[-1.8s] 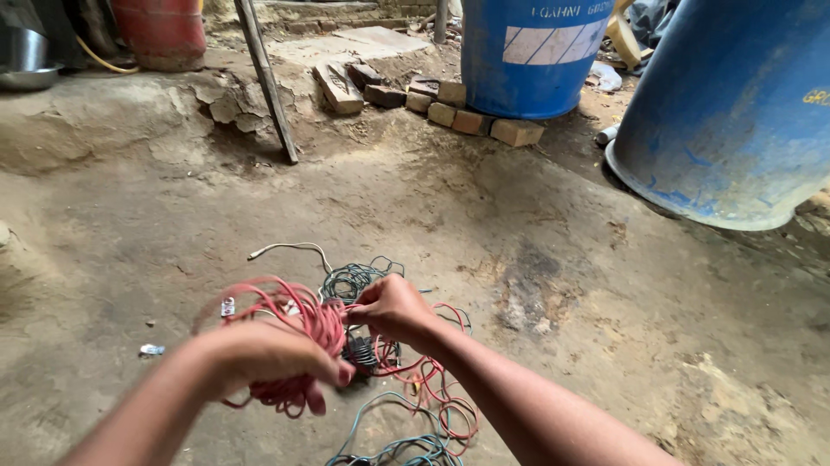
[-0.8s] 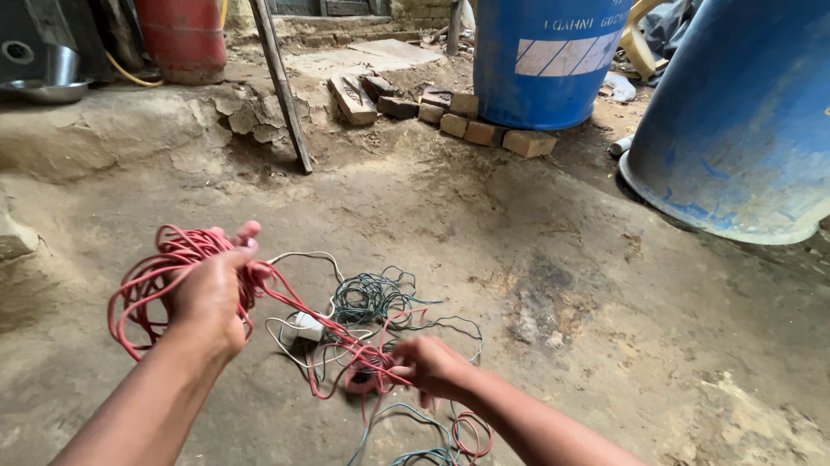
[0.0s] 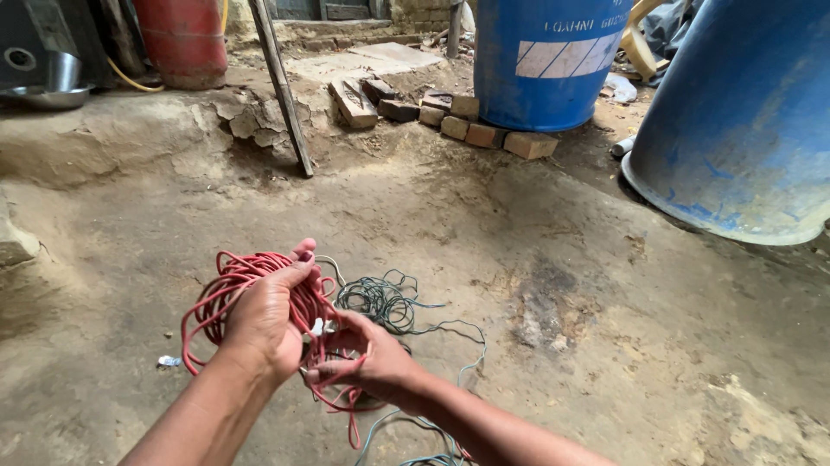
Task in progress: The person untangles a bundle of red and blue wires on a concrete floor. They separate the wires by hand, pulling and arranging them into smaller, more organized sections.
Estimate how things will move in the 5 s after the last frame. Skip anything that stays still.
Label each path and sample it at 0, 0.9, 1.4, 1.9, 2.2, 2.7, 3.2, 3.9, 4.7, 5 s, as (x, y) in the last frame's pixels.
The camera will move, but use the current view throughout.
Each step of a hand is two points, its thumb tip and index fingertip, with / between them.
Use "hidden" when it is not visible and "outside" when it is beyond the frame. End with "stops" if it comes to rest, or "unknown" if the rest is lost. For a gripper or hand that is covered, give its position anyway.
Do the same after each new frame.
red wire bundle: (259, 291) (116, 241) (166, 240) (267, 300) (302, 311) (210, 288) (116, 317) (198, 291) (182, 292) (206, 292)
left hand: (308, 256)/(314, 243) (134, 190)/(112, 178) (189, 211)/(162, 204) (328, 317)/(335, 317) (368, 341)/(350, 349) (276, 295)/(274, 307) (140, 286)/(141, 286) (271, 284)/(269, 284) (243, 260)/(239, 257) (255, 275)/(260, 259)
right hand: (320, 368)/(323, 312) (398, 341)/(393, 340) (407, 338)/(402, 343) (353, 285)/(348, 276) (373, 271)/(369, 266) (373, 311)/(377, 320) (474, 349)/(489, 355) (329, 372)/(334, 371) (309, 369)/(306, 371) (332, 378)/(313, 359)

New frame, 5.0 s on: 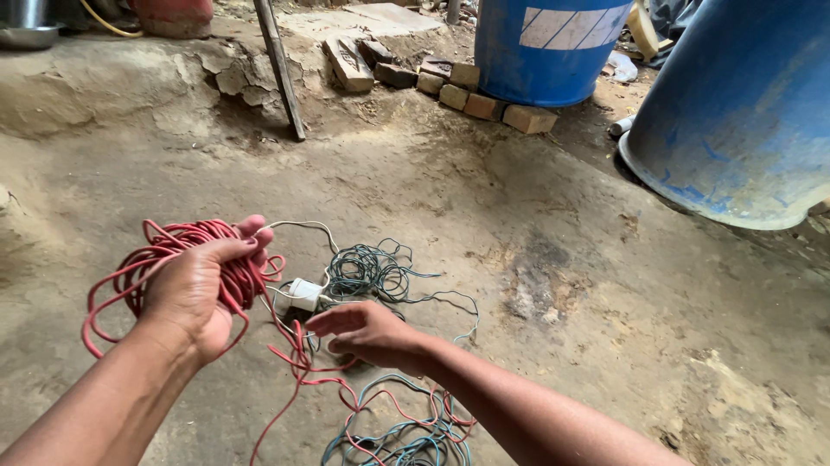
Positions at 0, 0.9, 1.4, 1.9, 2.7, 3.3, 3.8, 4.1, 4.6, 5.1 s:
red wire bundle: (192, 259) (213, 283) (202, 300) (166, 338) (196, 293) (64, 298) (119, 311) (142, 287) (86, 301) (62, 319)
left hand: (245, 243)/(249, 226) (274, 290)/(281, 293) (293, 321)/(290, 318) (223, 314)/(234, 326) (254, 290)/(262, 304) (119, 283)/(114, 284) (167, 301)/(165, 306) (171, 266)/(174, 260) (108, 273)/(98, 275) (107, 277)/(104, 285)
right hand: (323, 349)/(303, 330) (340, 324)/(331, 318) (286, 301)/(294, 300) (266, 332)/(274, 312) (356, 248)/(341, 254) (422, 152)/(402, 156) (395, 173)/(374, 159) (322, 322)/(337, 307) (405, 202)/(409, 214) (363, 265)/(359, 243)

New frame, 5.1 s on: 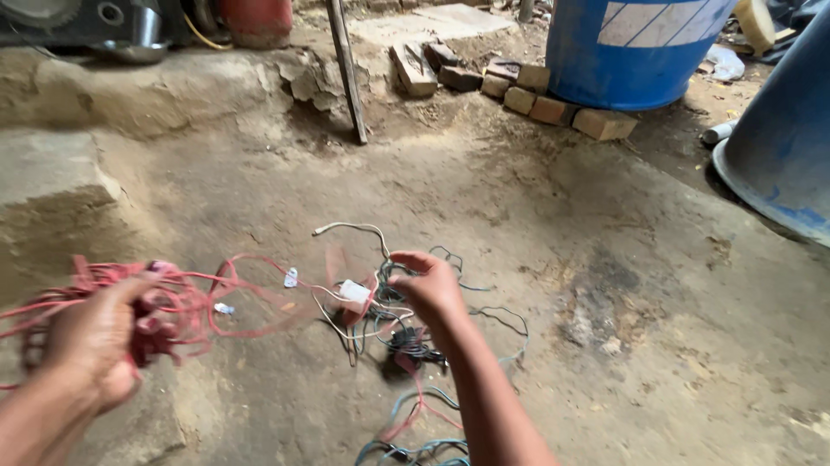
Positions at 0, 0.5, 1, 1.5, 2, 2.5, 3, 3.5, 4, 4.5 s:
red wire bundle: (123, 308) (175, 281) (225, 277) (283, 353) (227, 277) (311, 349) (269, 305) (225, 274) (141, 284) (201, 275)
left hand: (161, 274)/(158, 281) (237, 269)/(251, 270) (218, 241)/(226, 238) (300, 379)/(327, 352) (233, 255)/(237, 230) (337, 394)/(341, 387) (309, 345)/(300, 359) (299, 277)/(285, 284) (214, 260)/(184, 236) (272, 277)/(249, 236)
right hand: (385, 279)/(385, 256) (362, 312)/(351, 306) (273, 362)/(269, 348) (337, 319)/(356, 323) (279, 317)/(295, 336) (345, 341)/(351, 331) (341, 341)/(352, 331) (299, 344)/(287, 326) (408, 305)/(402, 299) (318, 343)/(307, 251)

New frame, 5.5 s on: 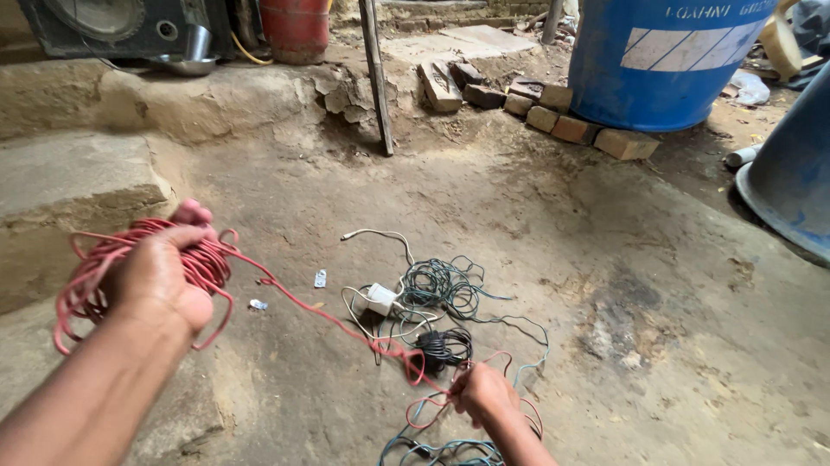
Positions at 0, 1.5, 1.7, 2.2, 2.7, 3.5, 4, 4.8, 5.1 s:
red wire bundle: (162, 261) (377, 259) (400, 262) (469, 329) (465, 331) (516, 278) (426, 274) (441, 277) (436, 339)
left hand: (204, 230)/(194, 207) (404, 218)/(411, 217) (395, 217)/(399, 216) (491, 359)/(500, 364) (503, 362)/(506, 353) (553, 254)/(551, 266) (436, 234)/(439, 240) (464, 249)/(462, 260) (477, 346)/(475, 357)
right hand: (452, 389)/(449, 395) (432, 307)/(426, 265) (478, 338)/(463, 362) (563, 387)/(570, 400) (559, 421)/(522, 389) (561, 290)/(543, 282) (545, 355)/(544, 372) (468, 349)/(489, 279) (448, 440)/(461, 351)

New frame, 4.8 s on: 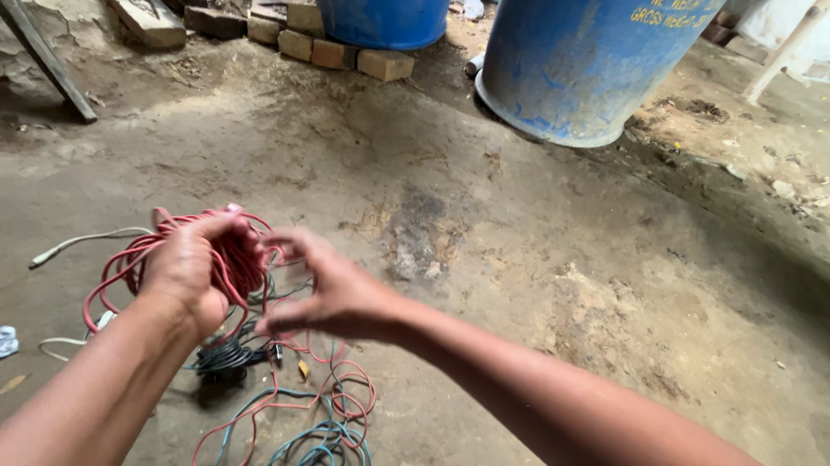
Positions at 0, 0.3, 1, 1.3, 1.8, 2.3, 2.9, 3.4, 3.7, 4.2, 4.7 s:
red wire bundle: (214, 259) (238, 331) (239, 329) (224, 248) (212, 227) (298, 290) (207, 258) (294, 240) (248, 296) (239, 245) (247, 288)
tangled blue and black wire: (311, 440) (311, 440) (290, 425) (290, 359) (285, 325) (301, 364) stops
left hand: (233, 216)/(235, 229) (290, 317)/(293, 329) (284, 303)/(285, 306) (218, 212)/(219, 209) (192, 188)/(200, 178) (297, 271)/(308, 272) (269, 254)/(262, 239) (280, 189)/(291, 192) (324, 336)/(314, 341) (202, 197)/(229, 184) (311, 336)/(303, 344)
right hand: (269, 332)/(273, 242) (283, 435)/(272, 332) (318, 383)/(292, 360) (277, 256)/(271, 225) (314, 293)/(297, 270) (332, 282)/(357, 289) (302, 237)/(296, 246) (326, 351)/(342, 339) (333, 279)/(358, 277) (280, 324)/(288, 359) (322, 261)/(350, 264)

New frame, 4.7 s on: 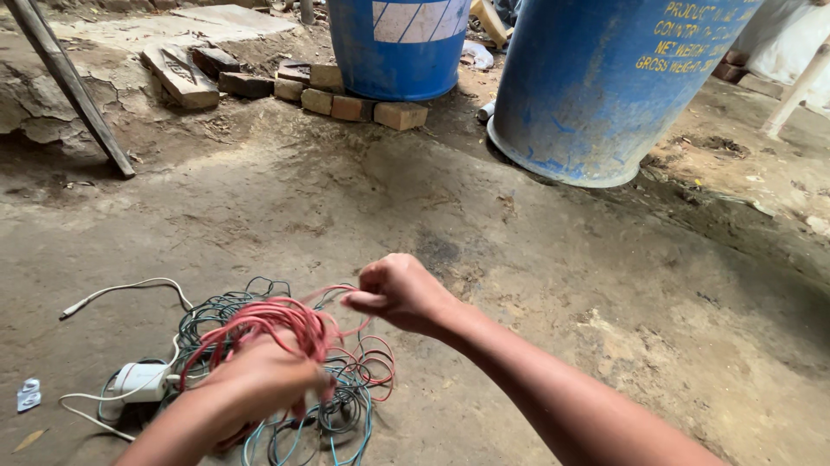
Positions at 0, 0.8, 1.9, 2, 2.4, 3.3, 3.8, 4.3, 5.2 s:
red wire bundle: (272, 334) (294, 352) (268, 276) (288, 305) (275, 354) (260, 314) (302, 375) (251, 335) (244, 329)
left hand: (331, 383)/(323, 390) (325, 367)/(322, 376) (237, 245)/(248, 238) (269, 279)/(281, 278) (333, 408)/(327, 404) (237, 265)/(260, 261) (316, 369)/(297, 380) (306, 332)/(317, 320) (273, 302)/(286, 294)
right hand: (343, 307)/(370, 309) (333, 318)/(341, 301) (297, 334)/(293, 349) (302, 357)/(296, 340) (329, 317)/(354, 316) (335, 346)/(336, 360) (366, 311)/(399, 317) (307, 314)/(313, 329) (331, 298)/(325, 313)

